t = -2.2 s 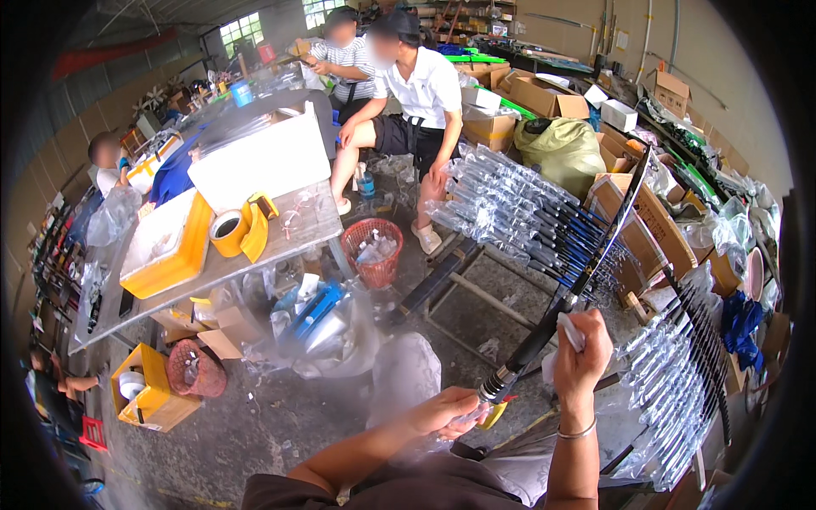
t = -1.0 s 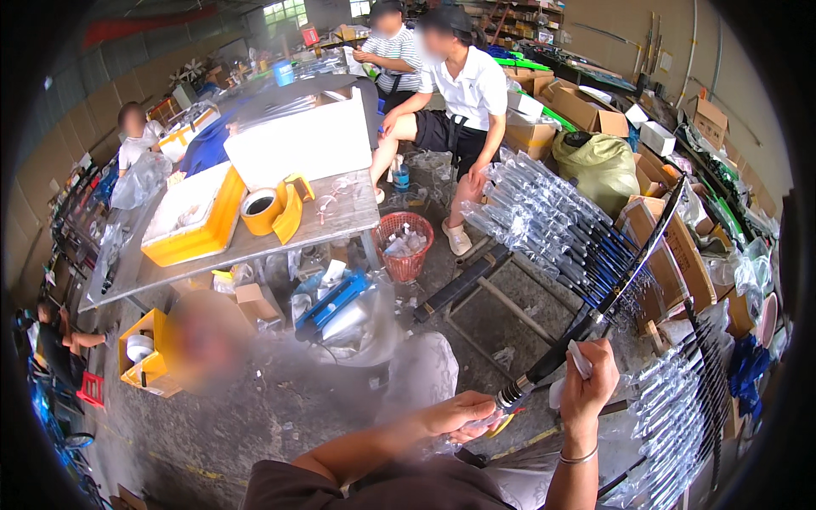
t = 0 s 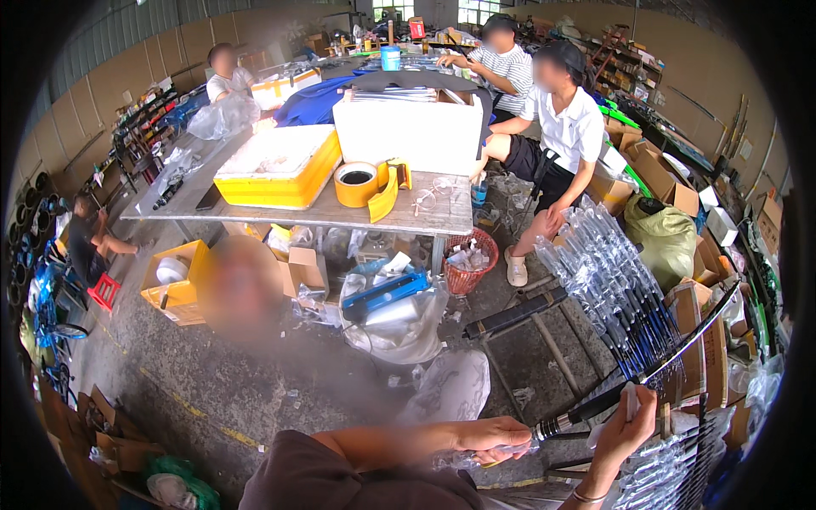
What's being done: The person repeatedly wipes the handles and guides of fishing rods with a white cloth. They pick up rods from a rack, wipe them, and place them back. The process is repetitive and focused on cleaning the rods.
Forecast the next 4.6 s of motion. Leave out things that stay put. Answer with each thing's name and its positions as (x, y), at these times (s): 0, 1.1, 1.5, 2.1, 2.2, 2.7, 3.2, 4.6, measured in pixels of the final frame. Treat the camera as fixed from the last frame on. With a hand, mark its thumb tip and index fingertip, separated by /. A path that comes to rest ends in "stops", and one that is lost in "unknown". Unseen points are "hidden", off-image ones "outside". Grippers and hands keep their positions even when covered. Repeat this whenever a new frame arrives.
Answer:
black and blue fishing rod: (637, 380) (640, 391) (638, 395) (639, 391) (640, 396) (633, 399) (620, 358) (617, 378)
white cloth: (629, 405) (600, 431) (606, 432) (614, 421) (629, 419) (629, 421) (590, 431) (587, 425)
left hand: (529, 436)/(516, 455) (524, 441)/(512, 461) (522, 445)/(512, 462) (527, 445)/(517, 457) (524, 446)/(515, 458) (525, 441)/(521, 450) (525, 422)/(517, 436) (508, 430)/(495, 452)
right hand: (622, 397)/(630, 393) (601, 419)/(613, 421) (604, 420)/(616, 423) (611, 412)/(623, 413) (623, 408)/(635, 410) (625, 409)/(636, 411) (595, 415)/(611, 397) (617, 389)/(611, 375)

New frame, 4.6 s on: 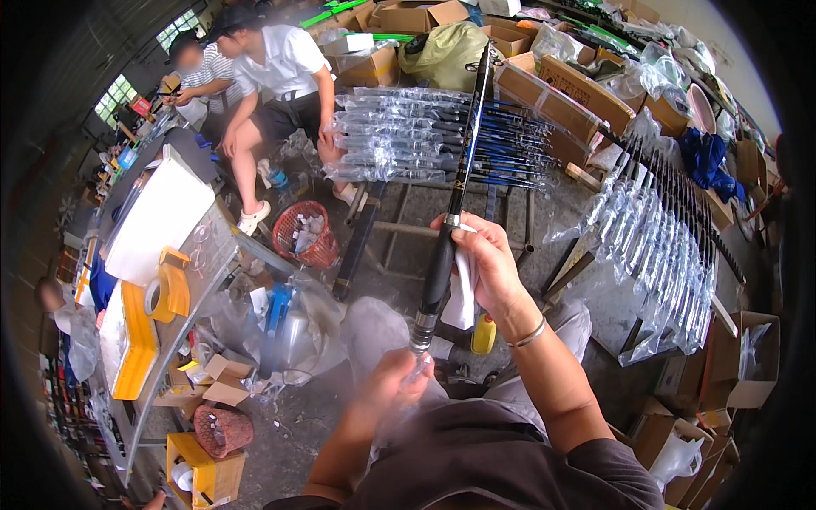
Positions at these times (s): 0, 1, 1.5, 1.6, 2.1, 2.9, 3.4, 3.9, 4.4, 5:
black and blue fishing rod: (451, 221) (458, 229) (457, 226) (461, 226) (464, 231) (457, 227) (464, 231) (448, 219) (449, 229) (441, 228)
white cloth: (463, 289) (463, 298) (466, 297) (467, 297) (467, 298) (467, 299) (472, 299) (464, 317) (460, 300) (463, 298)
left hand: (410, 353)/(427, 374) (419, 356)/(431, 368) (422, 350)/(429, 362) (422, 350)/(423, 360) (424, 349)/(418, 355) (404, 354)/(424, 382) (405, 359)/(423, 385) (412, 342)/(419, 355) stops
right hand: (454, 234)/(436, 228) (454, 245)/(440, 249) (456, 244)/(438, 241) (454, 249)/(436, 242) (461, 246)/(440, 249) (457, 250)/(439, 247) (466, 245)/(450, 248) (460, 266)/(437, 263) (446, 243)/(437, 244) (448, 250)/(444, 245)

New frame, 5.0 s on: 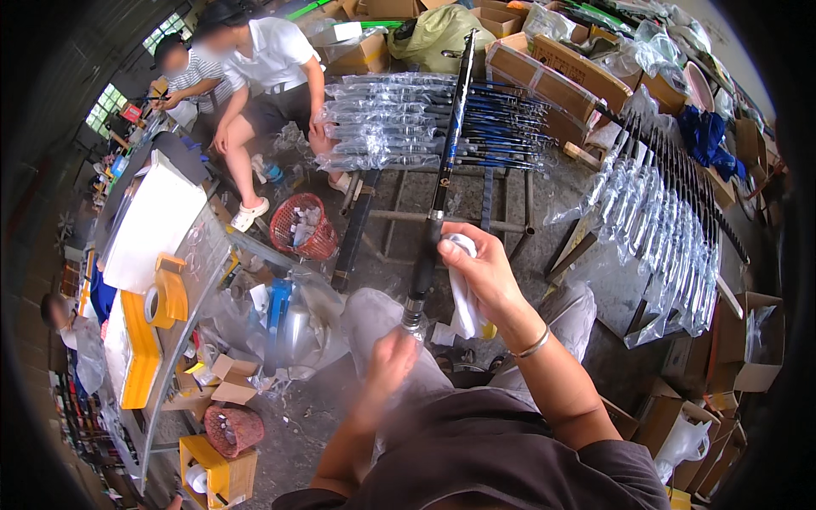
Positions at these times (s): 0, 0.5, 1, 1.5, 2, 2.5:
black and blue fishing rod: (436, 215) (437, 219) (444, 224) (448, 226) stops
white cloth: (462, 288) (475, 275) (476, 275) (475, 276) (478, 273) (481, 272)
right hand: (443, 239)/(440, 234) (458, 231)/(462, 229) (450, 236)/(458, 238) (453, 238)/(461, 239) (457, 237)/(464, 238) (461, 237)/(466, 236)

